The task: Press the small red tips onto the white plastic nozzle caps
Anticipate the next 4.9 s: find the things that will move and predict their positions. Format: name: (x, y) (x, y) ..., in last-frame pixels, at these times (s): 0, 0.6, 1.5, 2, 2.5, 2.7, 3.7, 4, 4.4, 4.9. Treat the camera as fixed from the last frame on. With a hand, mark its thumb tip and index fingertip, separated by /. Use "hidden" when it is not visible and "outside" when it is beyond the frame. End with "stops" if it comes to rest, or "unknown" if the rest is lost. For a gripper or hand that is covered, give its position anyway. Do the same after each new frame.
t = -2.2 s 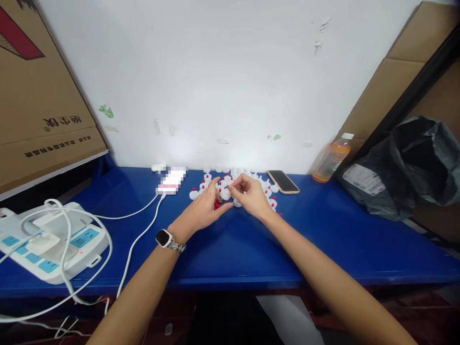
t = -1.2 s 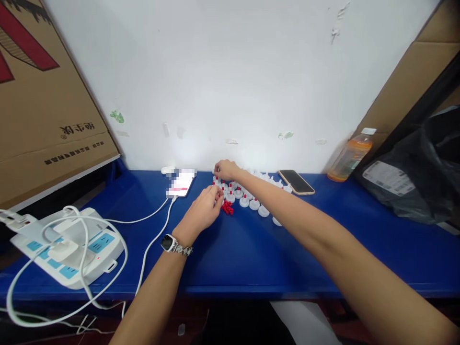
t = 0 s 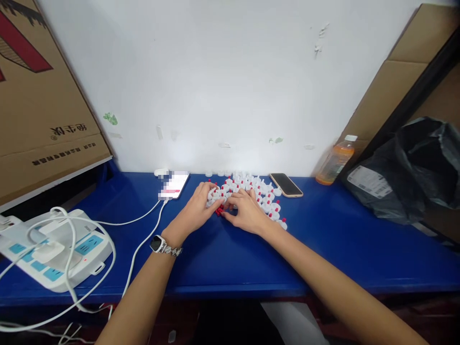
white plastic nozzle cap: (213, 196) (216, 194) (226, 197) (230, 198) (229, 194) (228, 196) (235, 203) stops
small red tip: hidden (223, 210) (231, 190) (234, 191) (232, 189) (231, 191) (235, 197) stops
left hand: (220, 197)/(219, 189) (222, 198)/(223, 188) (233, 206)/(236, 192) (234, 208)/(235, 189) (234, 204)/(234, 184) (233, 204)/(232, 185) (209, 188)/(206, 181) (206, 187)/(204, 181) (206, 189)/(207, 186) (203, 191)/(206, 189)
right hand: (224, 213)/(228, 213) (227, 210)/(228, 212) (232, 193)/(236, 194) (234, 194)/(234, 194) (233, 191)/(234, 191) (232, 191)/(235, 196) (236, 201)/(234, 203) (236, 200)/(234, 201) (234, 193)/(234, 193) (207, 172)/(208, 168)

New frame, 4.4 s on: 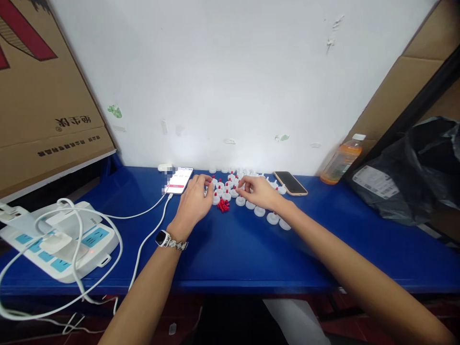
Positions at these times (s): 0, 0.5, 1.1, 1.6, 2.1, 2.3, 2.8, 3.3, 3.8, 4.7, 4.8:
white plastic nozzle cap: (213, 170) (212, 170) (223, 189) (220, 191) (233, 195) (233, 195) (235, 195) (235, 204) (239, 200) hidden hidden
white plastic nozzle cap: hidden hidden hidden hidden hidden hidden (227, 169) (227, 169) (226, 169) (225, 195) (222, 190)
small red tip: hidden hidden hidden (228, 206) (237, 189) (236, 189) (237, 188) (235, 197) (240, 195) hidden hidden
left hand: (212, 185)/(213, 182) (208, 187)/(211, 185) (227, 194)/(226, 181) (223, 194)/(223, 187) (237, 200)/(235, 198) (237, 201)/(235, 201) (241, 201)/(240, 193) (219, 186)/(219, 188) (219, 190)/(221, 191) (231, 199)/(231, 194) (227, 194)/(227, 192)
right hand: (239, 190)/(239, 190) (212, 168)/(212, 164) (226, 184)/(225, 186) (231, 210)/(231, 210) (239, 186)/(242, 189) (237, 187)/(240, 191) (237, 186)/(243, 190) (239, 198)/(238, 200) (228, 167)/(230, 167) (233, 189)/(230, 196) (234, 191)/(231, 197)

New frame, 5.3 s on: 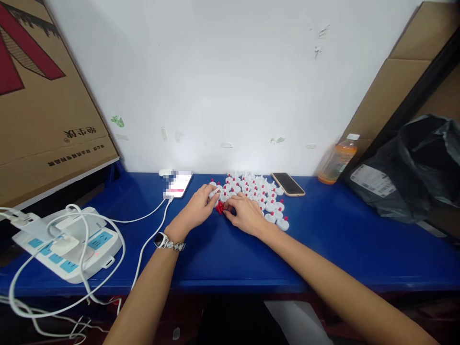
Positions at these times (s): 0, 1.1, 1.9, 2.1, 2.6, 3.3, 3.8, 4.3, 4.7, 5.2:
white plastic nozzle cap: (214, 193) (229, 194) (234, 207) (237, 205) (236, 205) hidden hidden hidden hidden hidden
white plastic nozzle cap: hidden hidden hidden hidden (229, 172) (215, 192) (215, 195) (216, 196) (216, 193) (226, 195)
small red tip: (224, 209) (232, 187) (234, 201) (237, 198) (237, 199) hidden hidden hidden hidden hidden
small red tip: hidden hidden hidden hidden hidden hidden hidden (222, 207) (225, 206) (232, 189)
left hand: (219, 194)/(220, 192) (235, 199)/(234, 186) (222, 189)/(223, 187) (221, 189)/(223, 189) (218, 189)/(221, 191) (219, 195)/(220, 188) (220, 197)/(221, 190) (221, 200)/(223, 195) (222, 196)/(222, 191) (231, 199)/(233, 193)
right hand: (226, 212)/(226, 213) (234, 185)/(236, 194) (239, 205)/(235, 207) (237, 200)/(236, 197) (235, 171)/(233, 171) (226, 207)/(226, 208) (222, 212)/(225, 211) (224, 210)/(228, 211) (227, 207)/(227, 208) (233, 191)/(229, 189)

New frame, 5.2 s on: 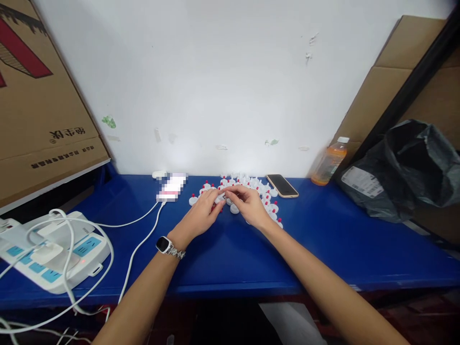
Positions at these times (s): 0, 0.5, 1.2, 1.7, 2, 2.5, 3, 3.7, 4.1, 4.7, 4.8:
white plastic nozzle cap: (220, 197) (222, 195) (227, 212) (230, 208) (230, 208) hidden hidden hidden hidden hidden hidden
white plastic nozzle cap: hidden hidden hidden (231, 176) (231, 175) (209, 196) (212, 196) (221, 198) stops
small red tip: (226, 192) (225, 188) (227, 206) (231, 203) (231, 203) hidden hidden hidden hidden hidden hidden
small red tip: hidden hidden hidden hidden hidden hidden (220, 208) (225, 188) stops
left hand: (224, 202)/(227, 196) (226, 200)/(227, 187) (213, 189)/(214, 188) (216, 193)/(218, 194) (218, 195)/(218, 191) (215, 198)/(215, 193) (217, 199)/(217, 196) (228, 202)/(228, 196) (227, 202)/(227, 195) (228, 203)/(228, 189) (227, 203)/(228, 186)
right hand: (227, 193)/(223, 192) (226, 189)/(229, 195) (230, 206)/(230, 208) (231, 176)/(231, 175) (232, 173)/(231, 175) (221, 204)/(221, 204) (223, 210)/(224, 210) (226, 187)/(227, 190) (226, 189)/(224, 188) (225, 189)/(227, 197) (225, 189)/(226, 197)

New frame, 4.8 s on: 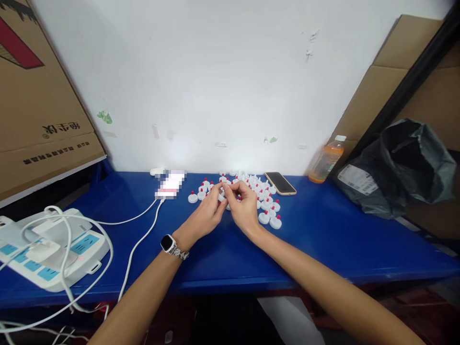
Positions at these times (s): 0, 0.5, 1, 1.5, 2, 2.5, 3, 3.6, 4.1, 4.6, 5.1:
white plastic nozzle cap: (221, 195) (212, 171) (221, 171) hidden hidden hidden hidden hidden hidden hidden hidden
white plastic nozzle cap: hidden hidden hidden (222, 171) (222, 171) (213, 193) (209, 194) (220, 196) (222, 192) (222, 193) (231, 208)
small red tip: (223, 185) (214, 166) hidden hidden hidden hidden hidden hidden hidden hidden hidden
small red tip: hidden hidden hidden hidden hidden hidden (218, 208) (224, 187) (224, 183) (226, 185) (231, 201)
left hand: (227, 200)/(228, 184) (207, 190)/(207, 179) (210, 192)/(213, 188) (212, 193)/(213, 190) (212, 193)/(213, 192) (215, 197)/(216, 189) (213, 197)/(212, 193) (224, 200)/(226, 193) (227, 198)/(227, 183) (224, 196)/(219, 175) (219, 191)/(220, 195)
right hand: (225, 186)/(226, 194) (216, 169)/(215, 169) (218, 167)/(219, 168) (223, 170)/(223, 168) (223, 167)/(223, 166) (219, 188)/(217, 190) (220, 211)/(221, 208) (225, 187)/(226, 189) (226, 182)/(230, 190) (226, 185)/(232, 189) (230, 192)/(233, 194)

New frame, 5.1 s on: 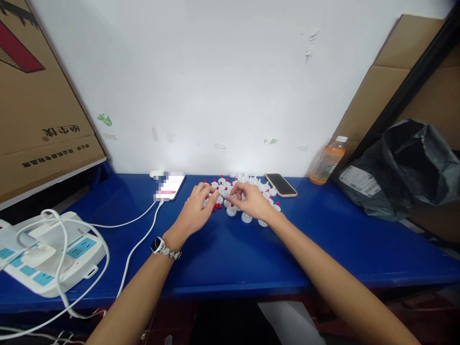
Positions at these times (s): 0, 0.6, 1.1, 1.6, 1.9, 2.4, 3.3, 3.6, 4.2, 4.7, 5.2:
white plastic nozzle cap: hidden (231, 169) (213, 186) (208, 192) (213, 193) (215, 193) (205, 191) (210, 171) (219, 180) hidden hidden
small red tip: hidden hidden hidden (218, 205) (219, 185) (219, 185) (211, 185) (213, 165) (222, 176) hidden hidden
left hand: (218, 193)/(220, 197) (218, 184)/(219, 185) (213, 189)/(214, 189) (215, 194)/(214, 192) (221, 195)/(222, 191) (224, 199)/(224, 186) (218, 194)/(207, 171) (203, 187)/(198, 180) (208, 187)/(207, 184) (232, 181)/(233, 184) (226, 185)/(224, 181)
right hand: (230, 194)/(233, 196) (231, 166)/(231, 169) (220, 193)/(219, 195) (220, 205)/(222, 206) (222, 185)/(221, 185) (219, 183)/(223, 191) (210, 182)/(216, 182) (214, 166)/(213, 166) (222, 167)/(221, 169) (244, 173)/(244, 174) (236, 170)/(235, 172)

